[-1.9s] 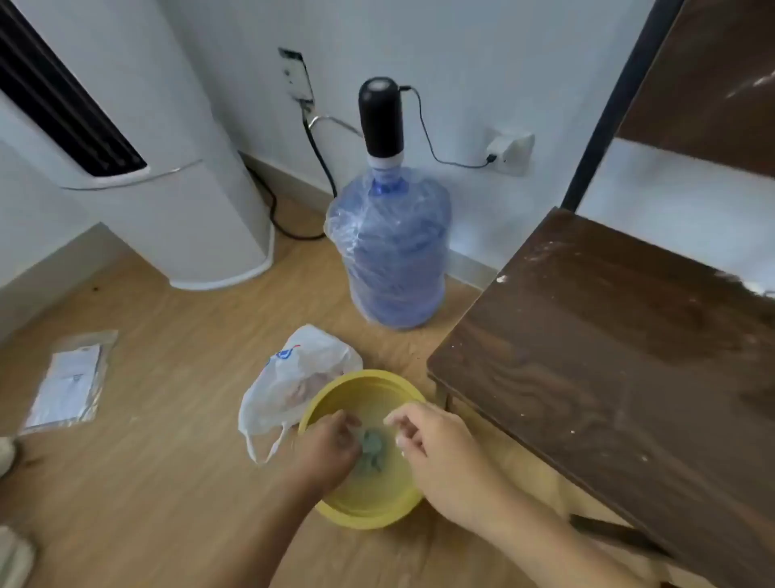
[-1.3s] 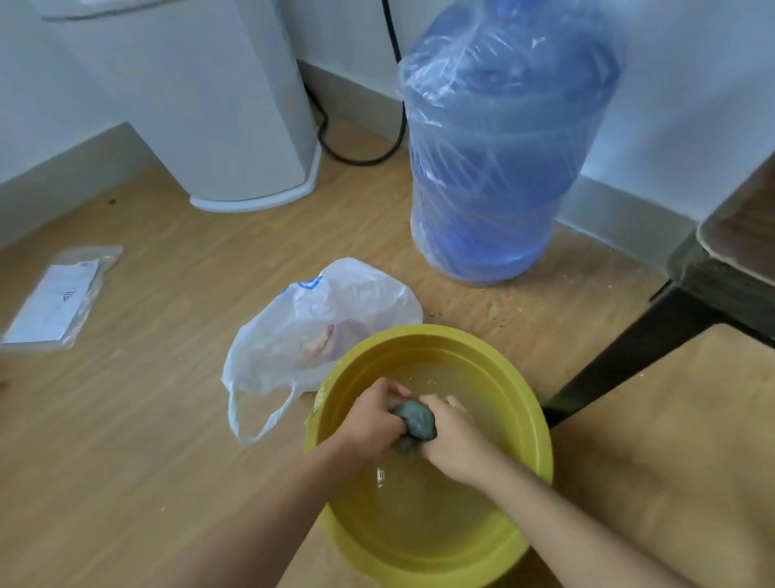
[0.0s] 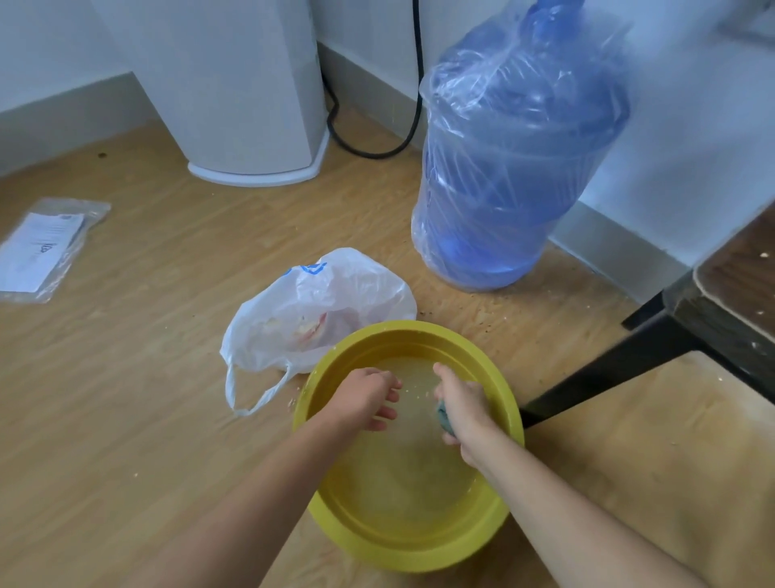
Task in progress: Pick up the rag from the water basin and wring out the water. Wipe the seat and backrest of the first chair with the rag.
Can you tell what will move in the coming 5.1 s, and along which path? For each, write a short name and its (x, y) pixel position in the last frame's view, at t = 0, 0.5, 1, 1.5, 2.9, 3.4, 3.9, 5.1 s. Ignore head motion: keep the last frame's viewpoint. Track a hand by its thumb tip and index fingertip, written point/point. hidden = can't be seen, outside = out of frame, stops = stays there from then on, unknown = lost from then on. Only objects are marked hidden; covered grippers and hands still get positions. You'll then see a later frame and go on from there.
green rag: (444, 418) (447, 274) outside outside outside outside outside outside
left hand: (389, 377)/(400, 384) (418, 287)/(423, 307) (711, 177)/(696, 223) (704, 179)/(720, 220) outside (692, 127)/(685, 185) (762, 176)/(747, 211) outside/(774, 184)
right hand: (438, 368)/(436, 394) (432, 273)/(439, 266) outside outside outside outside outside outside

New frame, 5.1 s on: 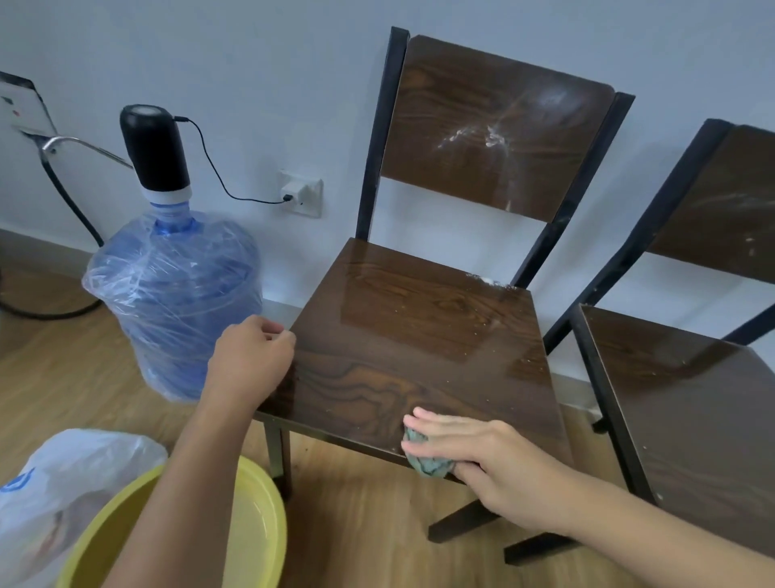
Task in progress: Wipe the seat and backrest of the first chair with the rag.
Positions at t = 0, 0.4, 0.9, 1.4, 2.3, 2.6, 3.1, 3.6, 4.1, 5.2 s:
green rag: (427, 455) (499, 288) (518, 450) (516, 353) (484, 272) (491, 266) (468, 273) (459, 341) (476, 383) (390, 431)
left hand: (286, 328)/(283, 329) (355, 328)/(356, 318) (416, 351)/(424, 338) (466, 385)/(473, 379) (436, 359)/(435, 349) (412, 349)/(414, 344) (397, 341)/(399, 334) (383, 346)/(385, 342) (355, 340)/(359, 335) (291, 324)/(297, 326)
right hand: (452, 457)/(401, 438) (507, 294)/(485, 278) (538, 451)/(492, 433) (528, 353)/(501, 340) (486, 278)/(487, 265) (493, 269)/(483, 264) (477, 271)/(460, 265) (460, 337)/(440, 335) (481, 362)/(452, 361) (390, 431)/(386, 434)

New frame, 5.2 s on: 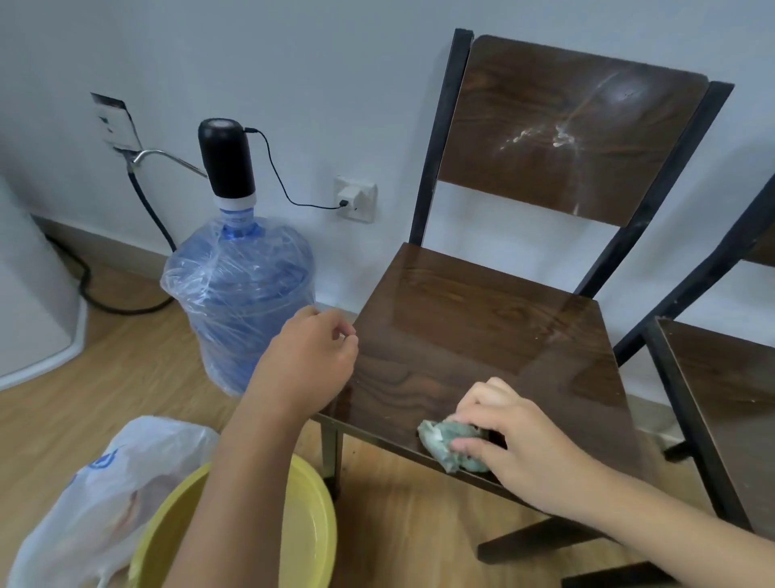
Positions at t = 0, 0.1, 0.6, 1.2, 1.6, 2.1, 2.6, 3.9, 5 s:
green rag: (451, 444) (467, 481) (375, 446) (435, 438) (627, 337) (472, 266) (601, 160) (448, 132) (662, 106)
left hand: (352, 329)/(356, 330) (329, 335)/(335, 340) (294, 345)/(301, 361) (323, 330)/(326, 339) (383, 320)/(380, 313) (437, 328)/(439, 318) (450, 174)/(453, 164) (436, 133)/(452, 143) (430, 132)/(438, 140)
right hand: (451, 444)/(446, 447) (460, 480)/(449, 476) (375, 443)/(368, 446) (443, 423)/(434, 419) (644, 328)/(642, 333) (474, 270)/(472, 264) (616, 157)/(609, 139) (470, 154)/(462, 142) (690, 89)/(680, 88)

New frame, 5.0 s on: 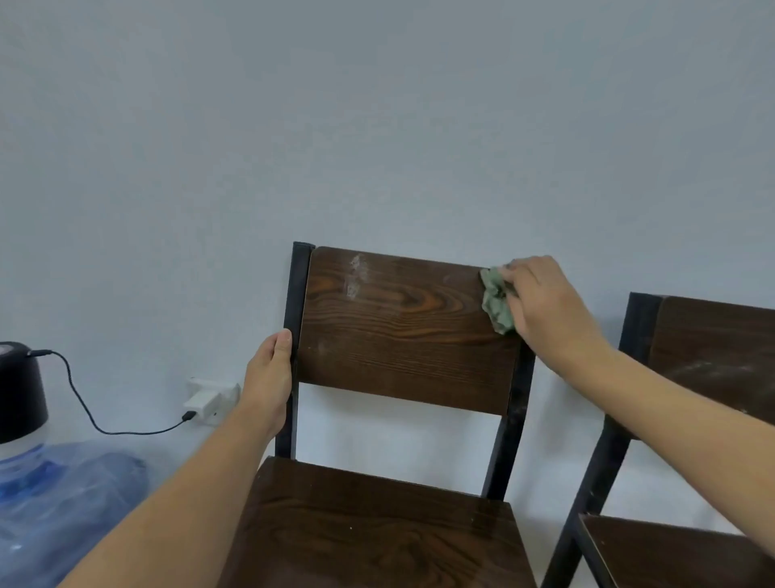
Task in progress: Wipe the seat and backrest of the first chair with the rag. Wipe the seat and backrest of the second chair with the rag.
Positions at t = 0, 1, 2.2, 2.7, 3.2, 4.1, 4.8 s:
green rag: (496, 299) outside outside outside outside outside outside
left hand: (283, 331)/(300, 335) (541, 504)/(567, 521) outside outside outside outside outside
right hand: (513, 286)/(505, 285) outside outside outside outside outside outside

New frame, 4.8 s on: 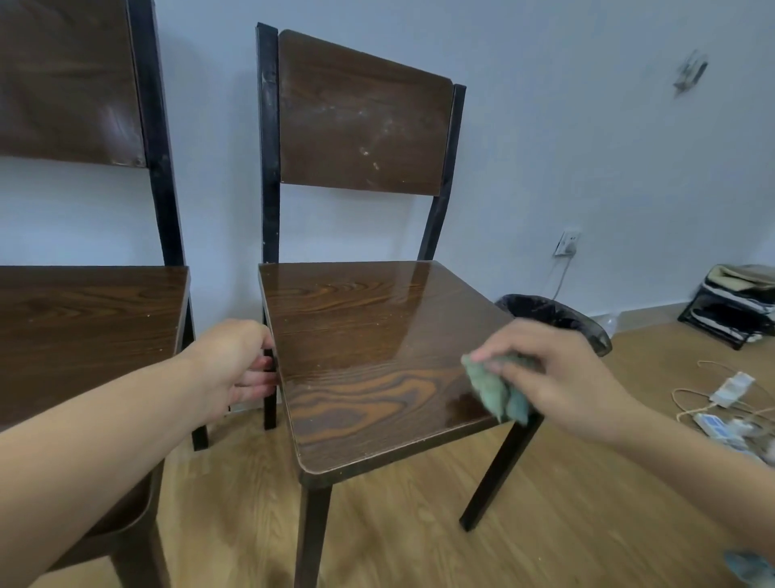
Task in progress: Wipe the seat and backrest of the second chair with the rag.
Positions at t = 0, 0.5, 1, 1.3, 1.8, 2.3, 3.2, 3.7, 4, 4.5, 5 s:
green rag: (498, 387) (389, 344) (393, 307) (328, 433) (336, 380) (245, 288) (334, 277) (306, 458) (345, 305) (337, 160) (388, 147)
left hand: (271, 351)/(279, 344) (255, 341)/(249, 339) (257, 347)/(253, 346) (258, 333)/(243, 336) (273, 338)/(270, 340) (249, 303)/(249, 303) (252, 305)/(254, 304) (251, 280)/(241, 286) (259, 256)/(261, 263) (260, 120)/(279, 135) (262, 120)/(284, 136)
right hand: (492, 362)/(472, 360) (392, 333)/(371, 334) (393, 293)/(382, 293) (323, 426)/(291, 430) (336, 350)/(306, 348) (255, 281)/(236, 280) (337, 267)/(328, 264) (313, 431)/(272, 447) (344, 280)/(326, 270) (347, 174)/(332, 159) (394, 127)/(390, 111)

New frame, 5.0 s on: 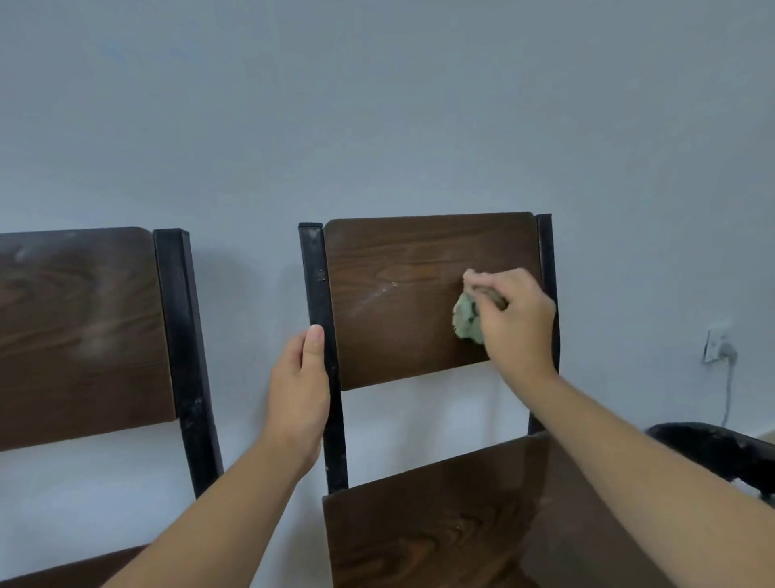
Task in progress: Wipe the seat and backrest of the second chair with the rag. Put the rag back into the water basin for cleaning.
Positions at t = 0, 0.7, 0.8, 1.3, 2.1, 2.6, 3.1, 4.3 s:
green rag: (470, 315) (408, 270) (357, 269) (448, 286) (413, 378) (355, 376) (431, 371) hidden
right hand: (474, 290)/(466, 273) (419, 267)/(410, 245) (367, 261)/(354, 247) (454, 285)/(447, 271) (416, 380)/(409, 357) (375, 373)/(358, 353) (447, 358)/(438, 346) unknown

